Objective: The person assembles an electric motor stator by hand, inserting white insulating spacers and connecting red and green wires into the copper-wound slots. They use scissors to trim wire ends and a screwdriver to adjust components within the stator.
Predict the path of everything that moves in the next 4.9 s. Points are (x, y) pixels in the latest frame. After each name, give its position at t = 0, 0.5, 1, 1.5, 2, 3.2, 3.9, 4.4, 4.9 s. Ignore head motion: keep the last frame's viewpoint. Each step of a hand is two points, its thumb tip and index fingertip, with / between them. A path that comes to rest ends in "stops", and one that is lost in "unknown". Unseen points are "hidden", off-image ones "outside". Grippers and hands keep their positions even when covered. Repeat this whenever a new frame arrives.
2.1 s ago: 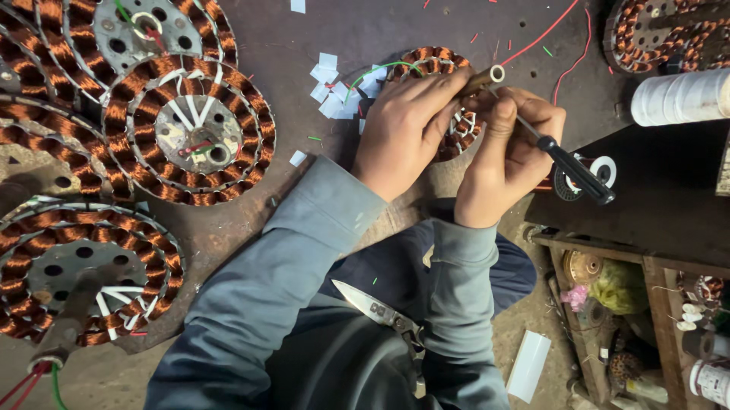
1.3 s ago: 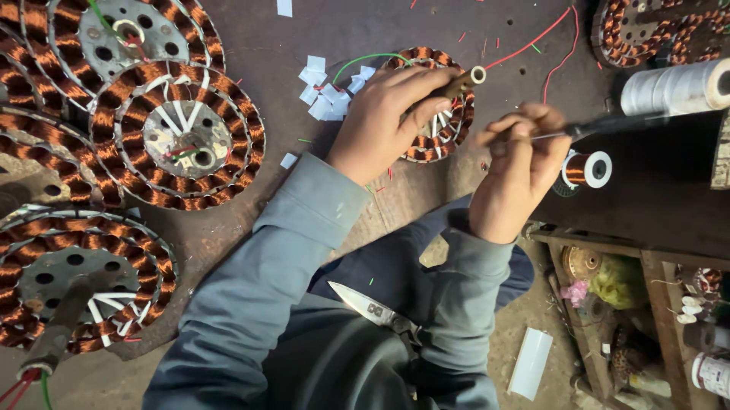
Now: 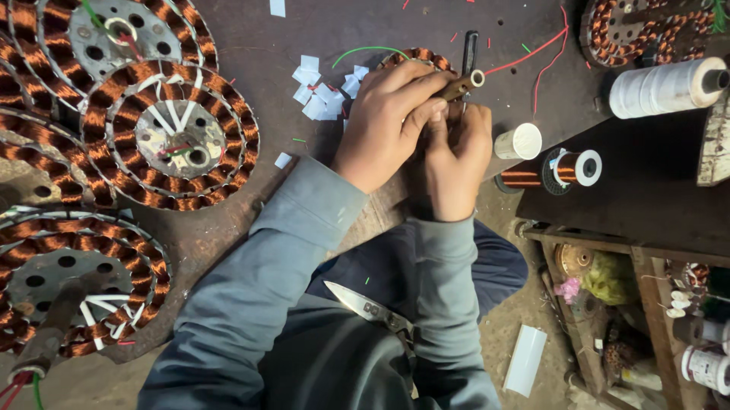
small copper-wound stator with shaft: (417, 105) (415, 100) (418, 101) (416, 103) (413, 102) (409, 98) stops
black-handled screwdriver: (467, 82) (466, 85) (470, 94) (471, 100) (550, 178) (562, 58) (535, 36) (558, 49) hidden
left hand: (438, 101)/(447, 74) (435, 101)/(445, 71) (439, 100)/(449, 70) (441, 99)/(446, 73) (444, 100)/(443, 72) (429, 106)/(441, 74) (414, 114)/(446, 78) (422, 108)/(444, 75) (422, 103)/(442, 71)
right hand: (435, 110)/(444, 118) (435, 110)/(445, 113) (433, 117)/(444, 114) (440, 119)/(446, 122) (519, 155)/(515, 145) (520, 67)/(561, 46) (525, 54)/(533, 39) (517, 56)/(515, 74) (607, 49)/(582, 66)

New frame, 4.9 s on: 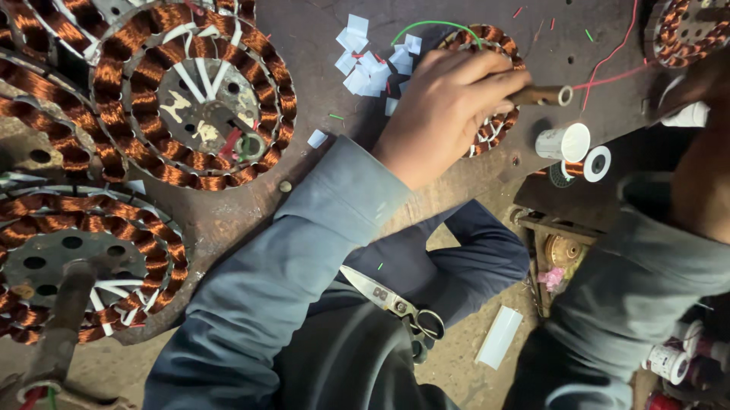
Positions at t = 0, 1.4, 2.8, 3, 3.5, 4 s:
small copper-wound stator with shaft: (473, 92) (476, 90) (485, 106) (487, 106) (489, 110) (498, 108)
left hand: (489, 105)/(524, 74) (483, 95)/(514, 65) (505, 103)/(518, 81) (503, 104)/(518, 82) (503, 107)/(514, 82) (513, 123)/(518, 99)
right hand: (712, 79)/(672, 92) (488, 109)/(501, 110) (488, 129)/(511, 126) (500, 125)/(518, 121) (493, 132)/(514, 130) (501, 135)/(523, 126)

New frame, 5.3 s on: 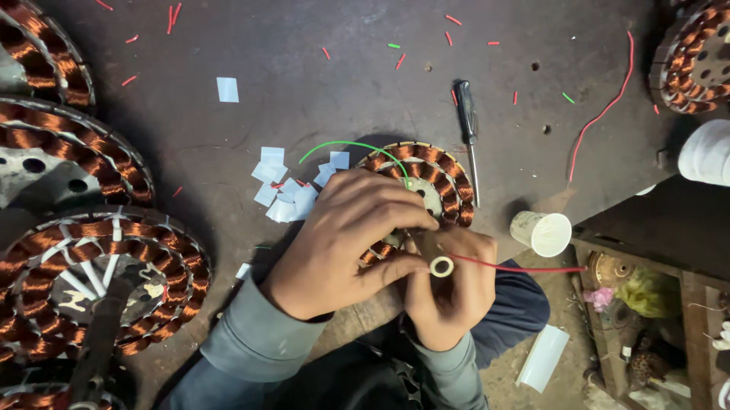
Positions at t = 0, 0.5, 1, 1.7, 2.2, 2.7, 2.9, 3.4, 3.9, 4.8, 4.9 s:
small copper-wound stator with shaft: (411, 205) (417, 203) (417, 208) (411, 207) (409, 208) (413, 213) (413, 222) (411, 222) (409, 211) stops
red lead wire: (516, 269) (516, 269) (516, 269) (516, 269) (516, 269) (516, 269) (533, 334) (524, 295) (507, 264) (458, 258) (457, 260)
left hand: (418, 255)/(420, 220) (421, 242)/(428, 222) (415, 247)/(434, 236) (414, 245)/(429, 235) (416, 245)/(428, 236) (420, 253)/(431, 238) (425, 261)/(430, 242) (423, 261)/(430, 241) (422, 255)/(431, 233) stops
right hand: (415, 246)/(432, 236) (409, 253)/(430, 235) (418, 251)/(426, 230) (407, 254)/(431, 228) (409, 253)/(433, 229) (411, 259)/(429, 237) (453, 281)/(481, 267) (501, 278)/(504, 273) (501, 274)/(499, 269) (473, 262)/(478, 259) (471, 268)/(477, 264)

